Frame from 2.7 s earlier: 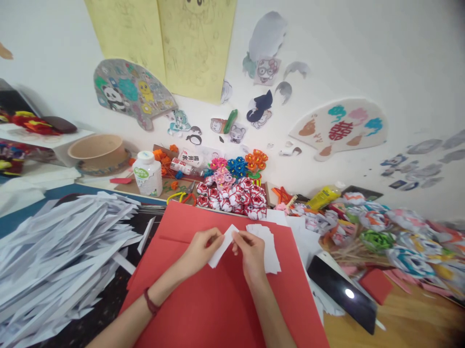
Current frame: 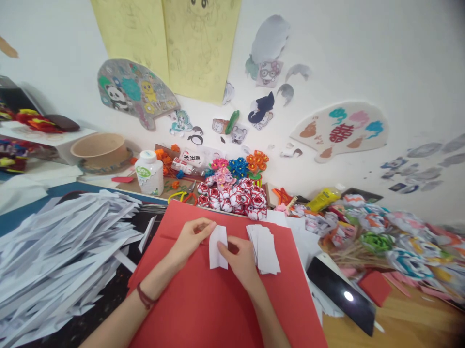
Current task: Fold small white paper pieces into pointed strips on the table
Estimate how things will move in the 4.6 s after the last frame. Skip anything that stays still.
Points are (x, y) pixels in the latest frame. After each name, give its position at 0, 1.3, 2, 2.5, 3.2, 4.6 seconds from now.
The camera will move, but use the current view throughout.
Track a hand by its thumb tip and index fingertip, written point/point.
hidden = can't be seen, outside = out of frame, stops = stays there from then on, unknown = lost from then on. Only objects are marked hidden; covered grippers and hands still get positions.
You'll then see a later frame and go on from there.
small white folded paper piece: (218, 246) (223, 257) (226, 260) stops
left hand: (215, 225)/(217, 229) (221, 236)/(218, 238) (222, 237)/(221, 239) (221, 236)/(221, 240) (222, 239)/(220, 242) (222, 234)/(221, 240)

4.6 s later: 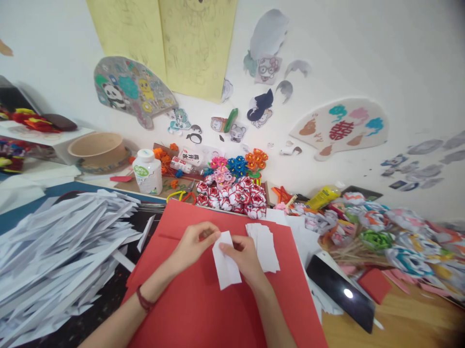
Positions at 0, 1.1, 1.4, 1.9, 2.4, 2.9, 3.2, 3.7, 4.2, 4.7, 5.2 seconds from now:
small white folded paper piece: (226, 260) (226, 257) (228, 255) (228, 257) (233, 224) (230, 219) (226, 220) (226, 218) (234, 224) (234, 224) (232, 227)
left hand: (220, 233)/(220, 239) (219, 236)/(217, 242) (217, 237)/(217, 242) (220, 234)/(219, 239) (221, 230)/(219, 234) (217, 238)/(225, 226) (217, 243)/(223, 240) (219, 233)/(217, 220) (221, 231)/(219, 239) (220, 239)/(227, 236) (222, 239)/(221, 244)
right hand: (222, 244)/(219, 246) (224, 241)/(221, 245) (225, 238)/(222, 241) (223, 243)/(221, 243) (227, 234)/(223, 237) (236, 231)/(232, 237) (233, 232)/(230, 236) (230, 233)/(226, 235) (226, 237)/(223, 233) (228, 239)/(224, 238) (226, 244)/(222, 245)

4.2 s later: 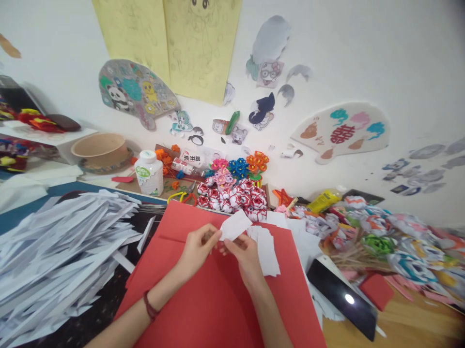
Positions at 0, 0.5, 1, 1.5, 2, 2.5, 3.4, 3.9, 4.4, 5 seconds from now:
small white folded paper piece: (235, 226) (235, 226) (233, 229) (231, 227) (231, 226) (231, 227) (232, 226) (234, 226) (234, 228) (232, 240)
left hand: (221, 233)/(219, 241) (220, 242)/(227, 238) (222, 241)/(221, 246) (222, 238)/(221, 243) (223, 236)/(221, 227) (224, 238)/(219, 243) (229, 244)/(226, 251) (229, 245)/(226, 253) (225, 238)/(221, 248) (223, 238)/(218, 250)
right hand: (226, 239)/(223, 235) (228, 242)/(225, 240) (226, 246)/(223, 247) (225, 244)/(223, 245) (227, 242)/(223, 241) (227, 243)/(224, 243) (229, 242)/(226, 243) (230, 240)/(228, 243) (229, 241)/(227, 246) (230, 238)/(226, 238)

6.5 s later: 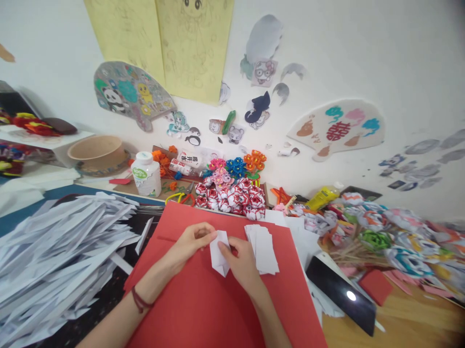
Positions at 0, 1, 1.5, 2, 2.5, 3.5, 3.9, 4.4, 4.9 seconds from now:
right hand: (222, 242)/(224, 256) (221, 243)/(223, 257) (222, 243)/(219, 251) (222, 244)/(218, 252) (220, 246)/(217, 255) (221, 245)/(221, 257) (220, 244)/(218, 253) stops

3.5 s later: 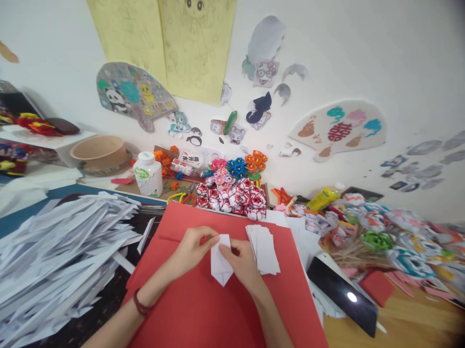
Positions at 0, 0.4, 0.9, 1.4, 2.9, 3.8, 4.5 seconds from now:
small white folded paper piece: (221, 259) (221, 258) (221, 261) (221, 260) (224, 241) (229, 226) (235, 227)
left hand: (220, 237)/(220, 243) (219, 235)/(220, 239) (219, 237)/(219, 241) (218, 239)/(217, 244) (213, 227)/(213, 232) (226, 244)/(227, 251) (218, 246)/(226, 241)
right hand: (222, 245)/(222, 257) (221, 244)/(219, 253) (222, 243)/(217, 250) (221, 243)/(218, 251) (231, 238)/(227, 234) (228, 236)/(228, 247) (234, 236)/(238, 248)

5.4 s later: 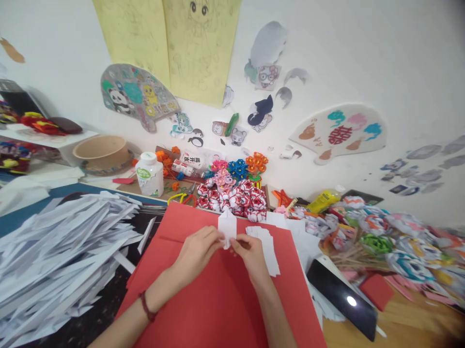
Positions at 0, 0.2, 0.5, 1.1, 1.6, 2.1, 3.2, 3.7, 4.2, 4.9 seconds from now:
left hand: (222, 243)/(225, 241) (221, 239)/(219, 229) (220, 241)/(222, 235) (221, 247)/(225, 249) (221, 239)/(220, 240) (222, 241)/(222, 242) stops
right hand: (231, 238)/(229, 246) (231, 239)/(229, 243) (231, 241)/(229, 244) (233, 241)/(228, 245) (227, 241)/(225, 245) (227, 241)/(223, 244) (227, 242)/(222, 241) (227, 242)/(222, 241) (226, 242)/(221, 240) (226, 244)/(224, 248)

